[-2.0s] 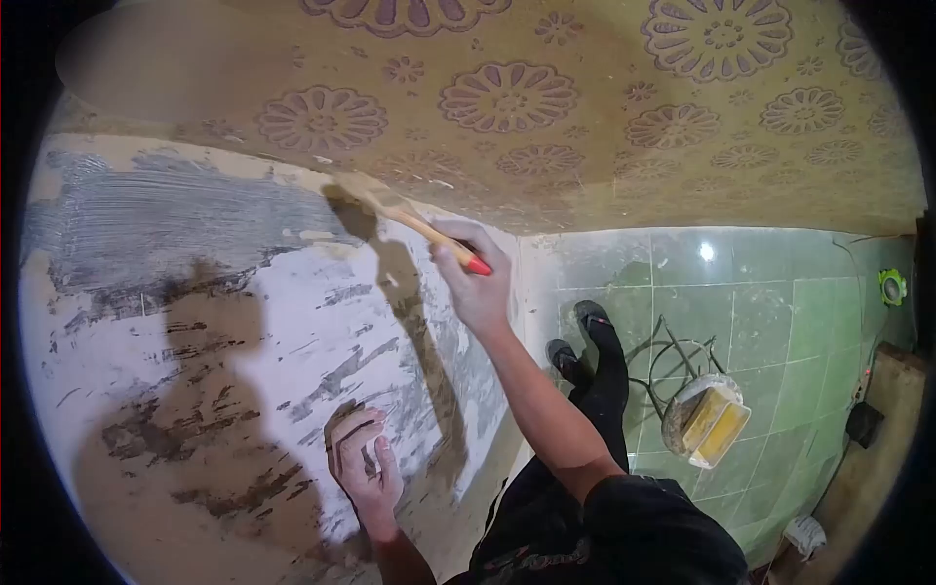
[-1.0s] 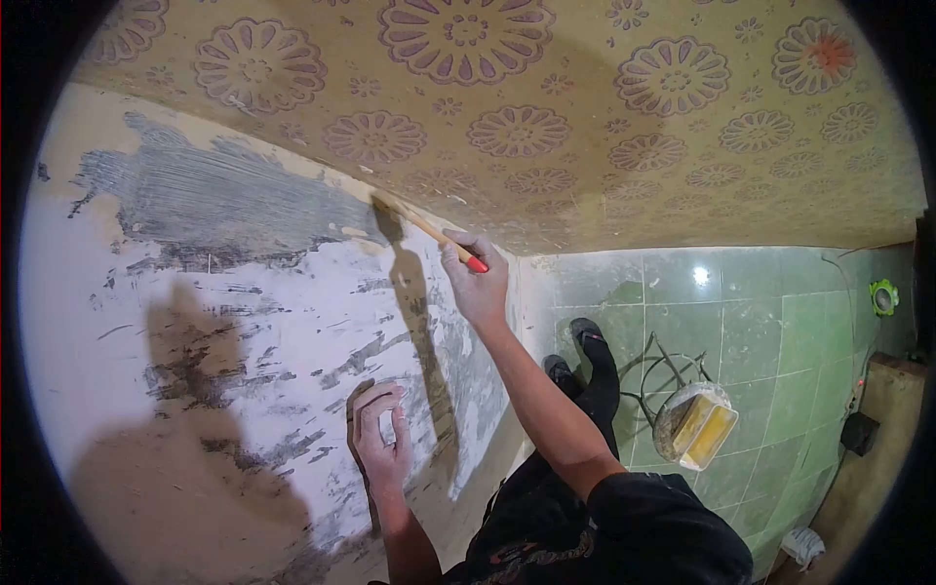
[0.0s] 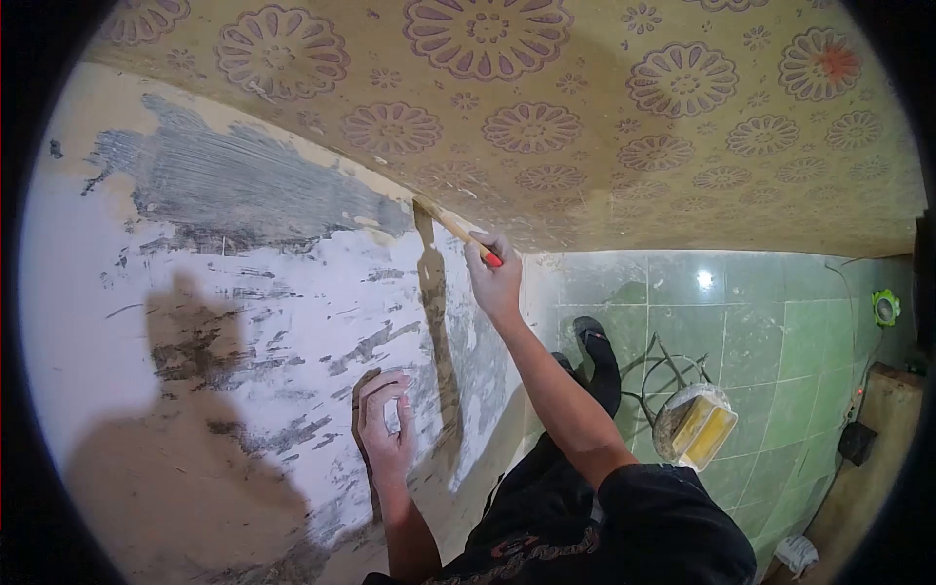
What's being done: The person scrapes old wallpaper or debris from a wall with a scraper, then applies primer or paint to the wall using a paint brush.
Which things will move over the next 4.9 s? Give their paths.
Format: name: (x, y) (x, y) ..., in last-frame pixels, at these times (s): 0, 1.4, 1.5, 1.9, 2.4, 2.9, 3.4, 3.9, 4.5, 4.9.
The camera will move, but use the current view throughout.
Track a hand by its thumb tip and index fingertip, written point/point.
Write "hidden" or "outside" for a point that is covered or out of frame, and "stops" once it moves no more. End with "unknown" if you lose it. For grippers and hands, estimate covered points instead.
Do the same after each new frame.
wooden paint brush with red handle tip: (452, 227) (454, 241) (462, 240) (508, 257) (427, 209) (499, 237) (617, 356) (747, 437) (732, 442) (723, 436)
left hand: (402, 395)/(403, 389) (437, 388)/(438, 382) (442, 388)/(442, 381) (460, 380)/(460, 374) (462, 376)/(464, 371) (466, 374)/(468, 369) (488, 405)/(490, 404) (599, 433)/(599, 429) (684, 453)/(683, 442) (691, 456)/(692, 444)
right hand: (469, 243)/(472, 238) (474, 260)/(478, 250) (472, 256)/(475, 246) (513, 263)/(515, 260) (444, 233)/(450, 223) (512, 244)/(515, 245) (636, 362)/(631, 368) (760, 459)/(751, 453) (738, 443)/(738, 443) (724, 437)/(727, 436)

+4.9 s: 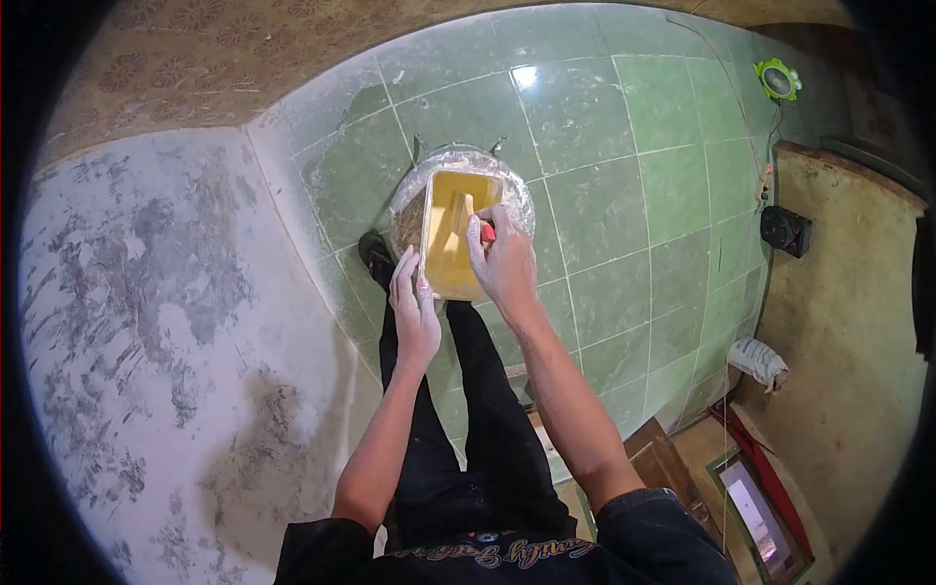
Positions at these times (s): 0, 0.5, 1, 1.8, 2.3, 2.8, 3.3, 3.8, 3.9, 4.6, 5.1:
wooden paint brush with red handle tip: (471, 221) (492, 243) (490, 279) (480, 302) (490, 309) (498, 313) (492, 307) (508, 307) (508, 304) (504, 287) (494, 311)
left hand: (422, 278)/(418, 255) (407, 289)/(402, 266) (397, 302)/(432, 294) (388, 318)/(423, 302) (390, 322)/(422, 302) unknown
right hand: (473, 223)/(484, 219) (521, 248)/(513, 247) (521, 314)/(521, 296) (503, 339)/(501, 322) (518, 341)/(515, 324) (524, 343)/(521, 326) (522, 338)/(521, 321) (542, 332)/(534, 315) (545, 331)/(536, 315) (553, 302)/(536, 288) (550, 346)/(533, 323)

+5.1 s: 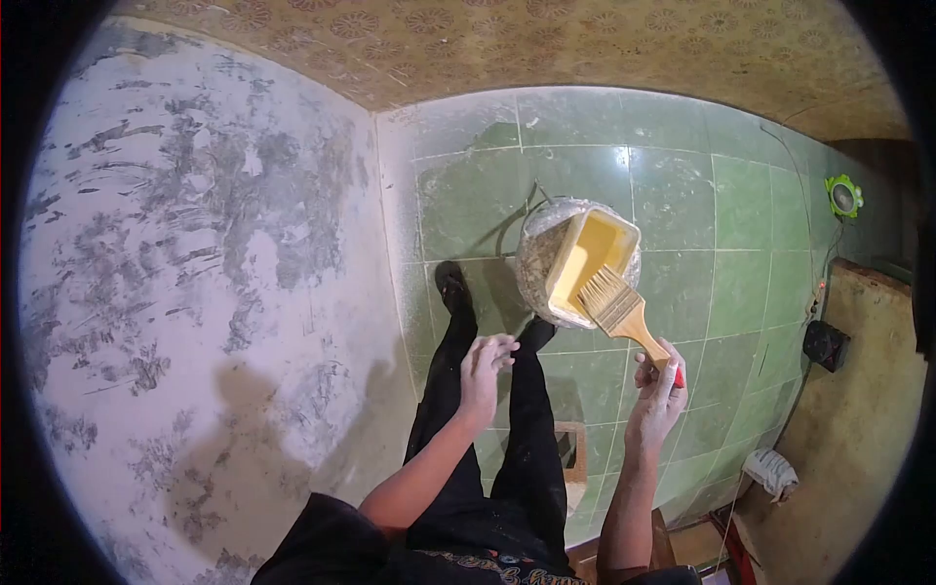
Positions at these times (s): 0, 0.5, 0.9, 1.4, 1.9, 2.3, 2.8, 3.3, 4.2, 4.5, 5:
wooden paint brush with red handle tip: (633, 325) (604, 333) (411, 147) (294, 89) (308, 80) (264, 56) (305, 69) (225, 43) (206, 35) (227, 44) (220, 48)
left hand: (491, 340)/(503, 343) (332, 315)/(336, 314) (192, 285)/(194, 283) (197, 204)/(204, 204) (217, 145)/(225, 141) (214, 145)/(223, 143) (198, 131)/(206, 132) (197, 121)/(206, 121) (158, 130)/(161, 127) (112, 135)/(125, 132) (91, 129)/(98, 125)
right hand: (674, 358)/(659, 341) (634, 375)/(628, 358) (422, 223)/(437, 198) (292, 99)/(308, 102) (310, 82)/(316, 92) (266, 57)/(273, 69) (307, 70)/(315, 80) (228, 43)/(237, 54) (209, 36)/(220, 48) (228, 46)/(239, 58) (220, 52)/(231, 62)

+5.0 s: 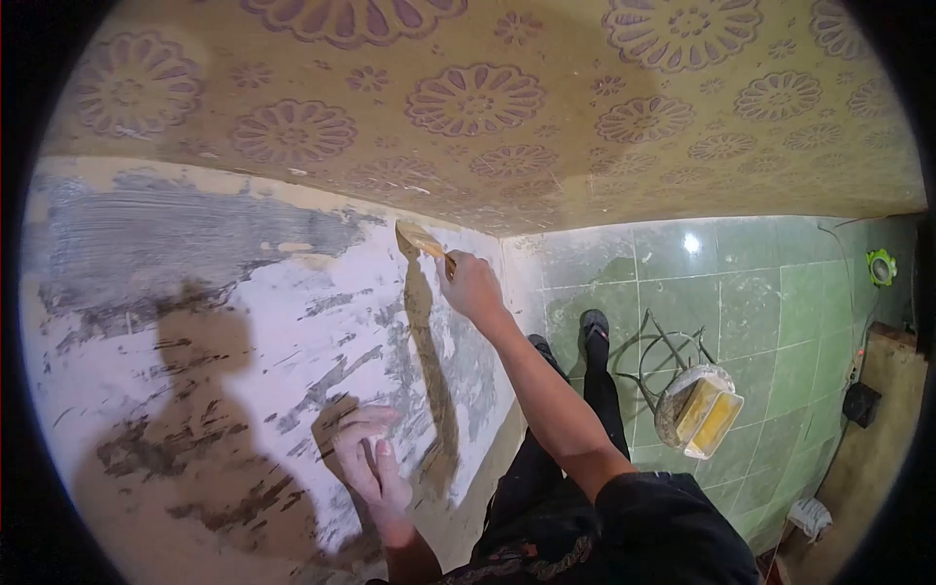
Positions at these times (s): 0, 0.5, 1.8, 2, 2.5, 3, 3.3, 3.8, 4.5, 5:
wooden paint brush with red handle tip: (430, 246) (424, 252) (260, 228) (222, 226) (276, 250) (344, 227) (493, 307) (588, 373) hidden hidden
left hand: (378, 446)/(373, 429) (318, 476)/(321, 459) (285, 551)/(276, 521) (293, 557)/(280, 525) outside/(249, 564) outside outside (479, 522)/(482, 516) (239, 567)/(241, 549) (266, 559)/(273, 545)
right hand: (439, 259)/(448, 267) (431, 269)/(439, 277) (270, 265)/(292, 254) (249, 264)/(271, 245) (292, 282)/(322, 272) (369, 250)/(388, 250) (497, 323)/(514, 311) (615, 394)/(605, 383) unknown

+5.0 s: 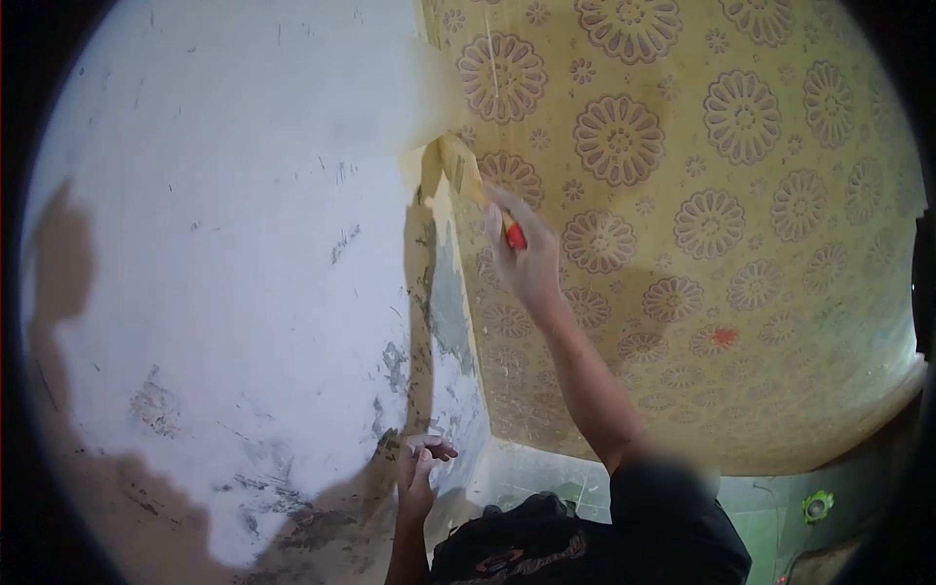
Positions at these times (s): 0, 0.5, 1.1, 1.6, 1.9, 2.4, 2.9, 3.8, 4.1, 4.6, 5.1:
wooden paint brush with red handle tip: (475, 189) (511, 280) (516, 274) (535, 203) (495, 103) (509, 99) (495, 135) (489, 125) (486, 138) (495, 133) (490, 140)
left hand: (425, 450)/(438, 445) (469, 454)/(478, 450) (521, 538)/(521, 537) (536, 529)/(528, 529) (536, 514)/(524, 512) (549, 499)/(540, 497) (547, 499)/(536, 495) (481, 505)/(472, 500) (484, 502)/(473, 496) (487, 492)/(477, 486) (486, 491)/(478, 484)
right hand: (491, 214)/(492, 189) (532, 295)/(524, 281) (560, 289)/(538, 274) (574, 218)/(555, 197) (515, 132)/(505, 110) (532, 121)/(518, 106) (519, 152)/(507, 137) (495, 154)/(489, 130) (497, 165)/(494, 140) (505, 155)/(498, 133) (498, 166)/(494, 138)

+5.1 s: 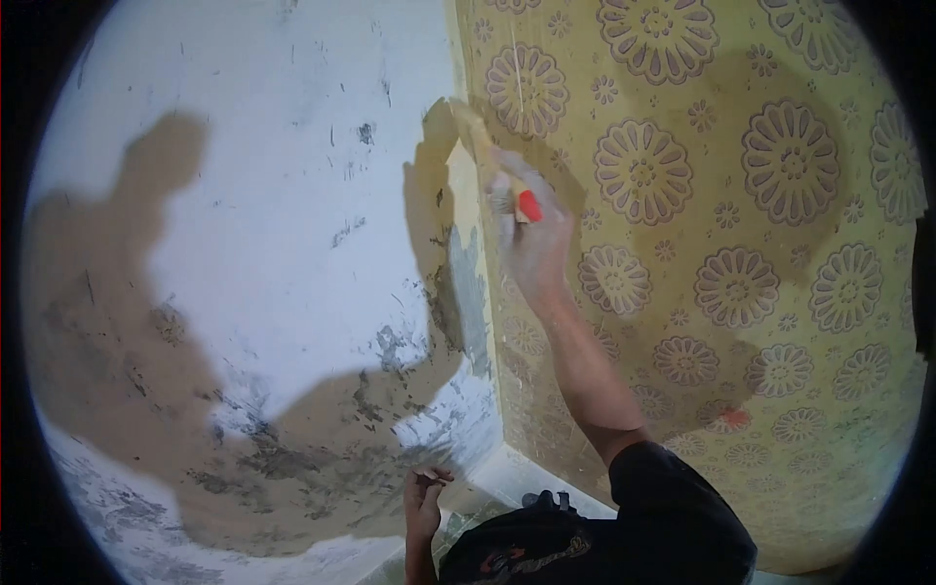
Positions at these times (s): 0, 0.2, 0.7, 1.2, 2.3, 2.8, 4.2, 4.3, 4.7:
wooden paint brush with red handle tip: (488, 156) (490, 135) (497, 169) (517, 166) (494, 92) (561, 209) (481, 339) (487, 354) (493, 289)
left hand: (440, 487)/(434, 478) (439, 487)/(433, 478) (437, 486)/(432, 477) (445, 484)/(440, 476) (451, 480)/(448, 472) (443, 480)/(441, 474) (498, 486)/(495, 482) stops
right hand: (493, 184)/(495, 155) (503, 168)/(503, 141) (517, 198)/(515, 170) (531, 179)/(528, 159) (511, 114)/(509, 95) (594, 232)/(579, 220) (505, 352)/(496, 351) (510, 366)/(503, 365) (523, 308)/(512, 306)

